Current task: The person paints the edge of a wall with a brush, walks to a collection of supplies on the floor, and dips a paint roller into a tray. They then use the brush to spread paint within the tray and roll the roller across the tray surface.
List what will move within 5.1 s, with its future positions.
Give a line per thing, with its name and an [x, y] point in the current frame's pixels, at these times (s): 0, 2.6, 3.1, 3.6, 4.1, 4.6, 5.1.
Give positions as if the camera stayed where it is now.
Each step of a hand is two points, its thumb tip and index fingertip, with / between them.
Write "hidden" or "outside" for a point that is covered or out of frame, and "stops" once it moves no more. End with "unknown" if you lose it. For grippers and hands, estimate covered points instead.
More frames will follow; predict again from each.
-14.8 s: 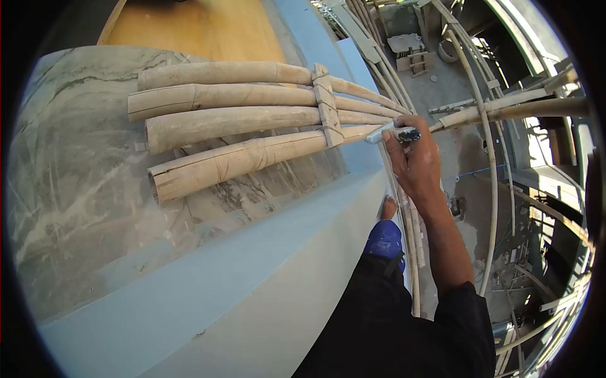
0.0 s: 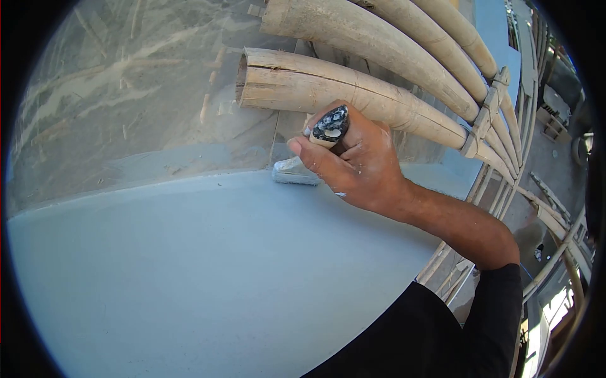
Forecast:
paint brush with black-tipped handle: [311, 154] [439, 169] [523, 253] [434, 278] [376, 284] [291, 215] [265, 192]
right hand: [299, 149]/[316, 144] [475, 153]/[483, 144] [517, 250]/[526, 251] [452, 279]/[460, 274] [371, 257]/[383, 249] [286, 209]/[289, 203] [262, 192]/[265, 186]

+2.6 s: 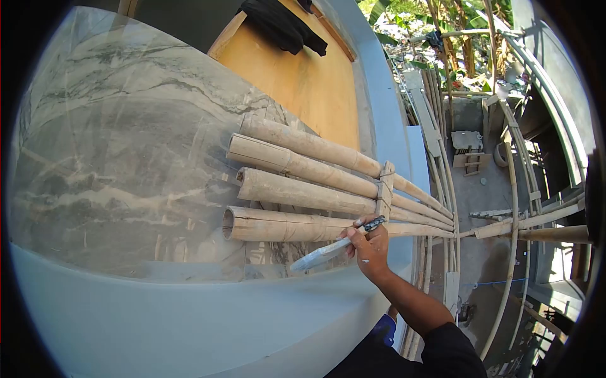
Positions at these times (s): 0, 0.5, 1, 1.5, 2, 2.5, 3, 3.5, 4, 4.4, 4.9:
paint brush with black-tipped handle: [336, 246] [439, 263] [390, 324] [352, 359] [260, 332] [230, 321] [204, 326] [196, 329] [190, 330] [177, 322] [174, 307]
right hand: [351, 229]/[357, 223] [433, 265]/[440, 261] [413, 322]/[418, 316] [338, 340]/[345, 331] [254, 329]/[256, 323] [228, 322]/[229, 317] [201, 323]/[203, 322] [194, 323]/[195, 325] [187, 323]/[188, 326] [176, 318]/[177, 320] [173, 306]/[175, 307]

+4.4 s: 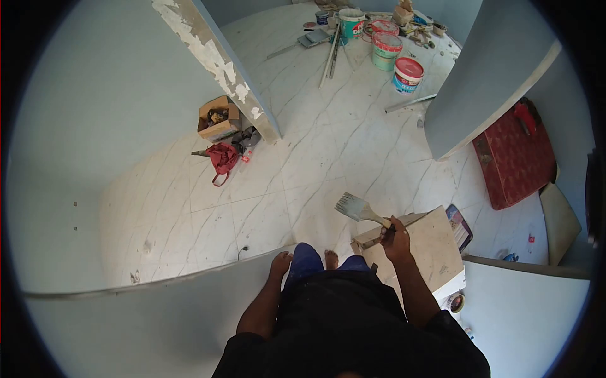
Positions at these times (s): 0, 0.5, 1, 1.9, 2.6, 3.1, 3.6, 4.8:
paint brush with black-tipped handle: [364, 212] [365, 137] [365, 91] [320, 20] [302, 16] [300, 27] [298, 39] [298, 39]
left hand: [294, 254]/[290, 252] [281, 168]/[278, 172] [283, 111]/[280, 116] [270, 57]/[271, 62] [267, 19]/[265, 23] [266, 20]/[263, 21] [260, 19]/[258, 20] [259, 20]/[256, 21]
right hand: [394, 217]/[385, 220] [380, 144]/[376, 147] [381, 94]/[375, 96] [325, 22]/[322, 22] [301, 20]/[298, 19] [298, 31]/[298, 31] [292, 42]/[293, 44] [297, 45]/[305, 47]

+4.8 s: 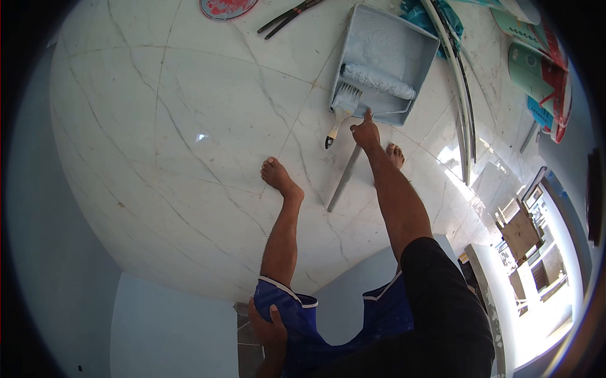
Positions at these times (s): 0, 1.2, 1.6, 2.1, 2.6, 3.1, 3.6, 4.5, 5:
paint roller with long grey handle: [367, 123] [379, 115] stops
left hand: [272, 306]/[250, 299] [263, 307]/[240, 297] [225, 353]/[212, 324] [38, 302]/[48, 283] unknown
right hand: [352, 128]/[372, 108] [378, 236]/[384, 212] outside/[337, 357] unknown

